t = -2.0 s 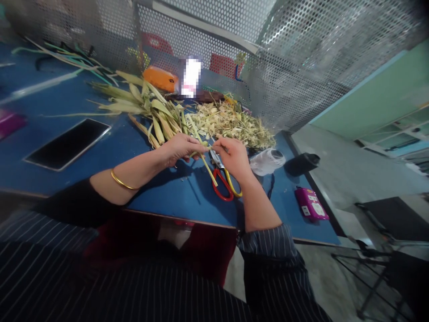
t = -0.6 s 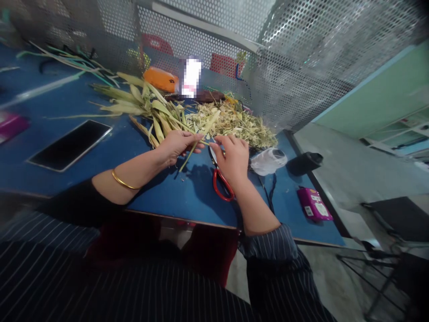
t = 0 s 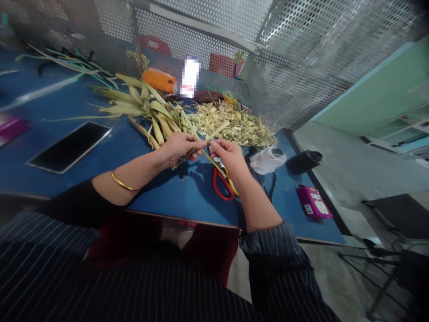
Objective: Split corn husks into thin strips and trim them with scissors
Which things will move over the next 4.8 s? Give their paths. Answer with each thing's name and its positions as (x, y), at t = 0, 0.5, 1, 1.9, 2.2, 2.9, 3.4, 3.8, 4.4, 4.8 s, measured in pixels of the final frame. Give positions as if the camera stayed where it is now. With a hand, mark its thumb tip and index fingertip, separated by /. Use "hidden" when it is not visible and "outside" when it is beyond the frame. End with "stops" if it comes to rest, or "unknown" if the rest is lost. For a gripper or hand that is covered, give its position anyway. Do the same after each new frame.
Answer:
woven corn husk strips: (202, 148) (209, 153) (209, 152) (209, 158) (208, 150) (203, 139) (203, 143) (202, 137) (204, 145) (208, 158)
left hand: (210, 145)/(203, 149) (213, 154)/(208, 159) (211, 153)/(205, 160) (217, 157)/(207, 166) (213, 144)/(205, 158) (208, 140)/(207, 140) (207, 142)/(206, 139) (205, 140)/(203, 141) (208, 147)/(197, 154) (213, 160)/(201, 168)
right hand: (210, 143)/(210, 149) (215, 142)/(218, 150) (218, 137)/(219, 148) (217, 140)/(216, 145) (221, 134)/(217, 147) (214, 141)/(213, 150) (202, 151)/(203, 159) (211, 143)/(213, 145) (210, 144)/(209, 145) (207, 147)/(208, 151)

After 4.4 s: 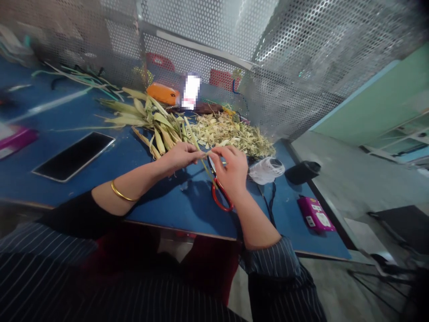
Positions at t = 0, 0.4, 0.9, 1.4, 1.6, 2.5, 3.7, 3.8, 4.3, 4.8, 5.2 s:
woven corn husk strips: (204, 156) (208, 167) (205, 154) (207, 163) (202, 146) (202, 153) (209, 158) (208, 156) (201, 156) (203, 154) (203, 154)
left hand: (208, 157)/(197, 164) (212, 170)/(201, 178) (210, 148)/(208, 162) (214, 163)/(208, 170) (206, 147)/(207, 149) (207, 151)/(205, 150) (214, 160)/(214, 160) (211, 155)/(212, 155) (203, 150)/(207, 146) (206, 152)/(210, 148) (207, 155)/(210, 151)
right hand: (209, 154)/(209, 155) (207, 157)/(207, 161) (233, 141)/(227, 149) (216, 150)/(214, 154) (229, 144)/(225, 147) (209, 151)/(207, 157) (218, 147)/(215, 154) (216, 148)/(214, 152) (202, 163)/(205, 171) (207, 156)/(206, 159) (206, 157)/(205, 159)

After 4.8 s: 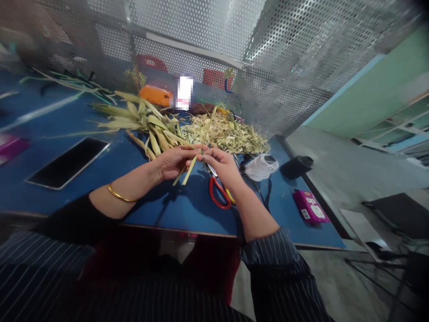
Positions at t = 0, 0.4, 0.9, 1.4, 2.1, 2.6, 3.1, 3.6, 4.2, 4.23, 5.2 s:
woven corn husk strips: (198, 155) (198, 154) (201, 154) (202, 157) (197, 156) (203, 164) (197, 157) (198, 148) (197, 152) (197, 152) (200, 157)
left hand: (201, 153)/(205, 149) (202, 156)/(205, 152) (200, 152)/(204, 150) (203, 154)/(209, 154) (201, 153)/(201, 153) (208, 165)/(209, 167) (201, 153)/(201, 152) (201, 149)/(201, 144) (202, 153)/(202, 148) (202, 153)/(202, 147) (202, 157)/(202, 156)
right hand: (202, 156)/(201, 160) (201, 157)/(200, 159) (207, 154)/(202, 158) (208, 154)/(205, 156) (202, 161)/(197, 162) (208, 152)/(208, 155) (201, 163)/(207, 172) (213, 151)/(213, 148) (194, 164)/(197, 173) (194, 164)/(197, 173) (203, 157)/(204, 155)

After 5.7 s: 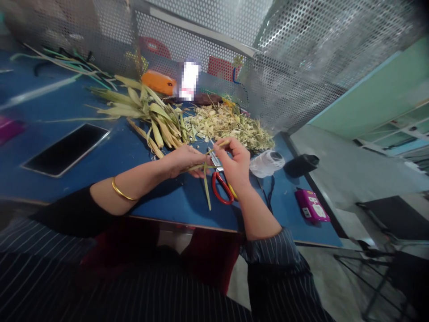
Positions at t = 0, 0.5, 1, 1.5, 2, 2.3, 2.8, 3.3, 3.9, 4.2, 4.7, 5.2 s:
woven corn husk strips: (206, 165) (198, 149) (201, 145) (206, 163) (202, 151) (201, 147) (206, 149) (201, 145) (209, 150) (210, 151) (203, 144) (204, 147)
left hand: (216, 161)/(212, 168) (203, 142)/(205, 144) (205, 142)/(205, 141) (212, 165)/(210, 172) (203, 149)/(210, 144) (204, 148)/(209, 139) (208, 149)/(212, 143) (201, 142)/(197, 137) (211, 154)/(214, 152) (213, 156)/(211, 156) (208, 145)/(203, 144) (208, 146)/(200, 145)
right hand: (216, 147)/(215, 150) (206, 156)/(203, 157) (204, 155)/(207, 163) (208, 151)/(208, 152) (208, 154)/(204, 155) (202, 159)/(195, 155) (215, 147)/(215, 148) (209, 150)/(208, 150) (214, 147)/(217, 153) (214, 146)/(217, 153) (207, 153)/(206, 156) (228, 139)/(224, 138)

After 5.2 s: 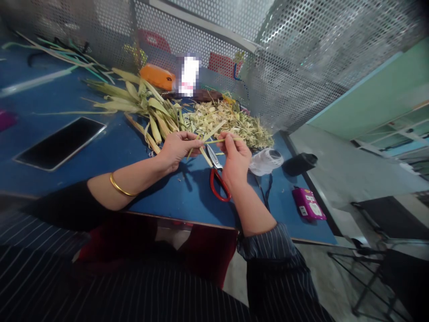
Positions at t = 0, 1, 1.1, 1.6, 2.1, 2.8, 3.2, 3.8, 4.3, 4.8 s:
woven corn husk strips: (203, 143) (204, 145) (204, 145) (206, 156) (211, 168) (207, 156) (208, 157) (200, 144) (203, 140) (205, 143)
left hand: (207, 143)/(198, 141) (206, 148)/(205, 147) (207, 149)/(205, 150) (206, 159)/(207, 165) (213, 169)/(214, 172) (212, 155)/(208, 158) (215, 160)/(207, 163) (208, 138)/(202, 144) (205, 138)/(202, 135) (209, 143)/(202, 148)
right hand: (227, 135)/(223, 135) (209, 146)/(212, 142) (209, 146)/(212, 142) (211, 145)/(210, 150) (222, 138)/(221, 147) (219, 136)/(218, 143) (221, 138)/(219, 144) (191, 154)/(195, 165) (194, 156)/(194, 169) (206, 148)/(206, 157)

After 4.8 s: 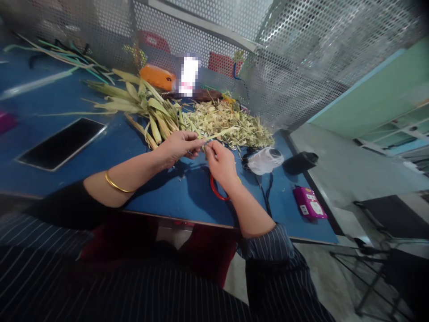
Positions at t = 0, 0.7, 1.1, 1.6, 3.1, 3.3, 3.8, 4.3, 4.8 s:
woven corn husk strips: (204, 142) (206, 147) (206, 159) (206, 154) (200, 141) (199, 141) (203, 129) (199, 141) (208, 155)
left hand: (208, 142)/(201, 148) (209, 144)/(204, 155) (213, 160)/(204, 168) (212, 152)/(208, 159) (204, 143)/(199, 135) (205, 143)/(199, 135) (199, 132)/(204, 129) (203, 139)/(203, 137) (214, 154)/(212, 158)
right hand: (205, 147)/(205, 156) (216, 138)/(214, 141) (207, 147)/(207, 150) (224, 137)/(224, 138) (198, 150)/(200, 161) (199, 149)/(200, 161) (214, 139)/(211, 152) (210, 140)/(206, 156) (215, 138)/(214, 145)

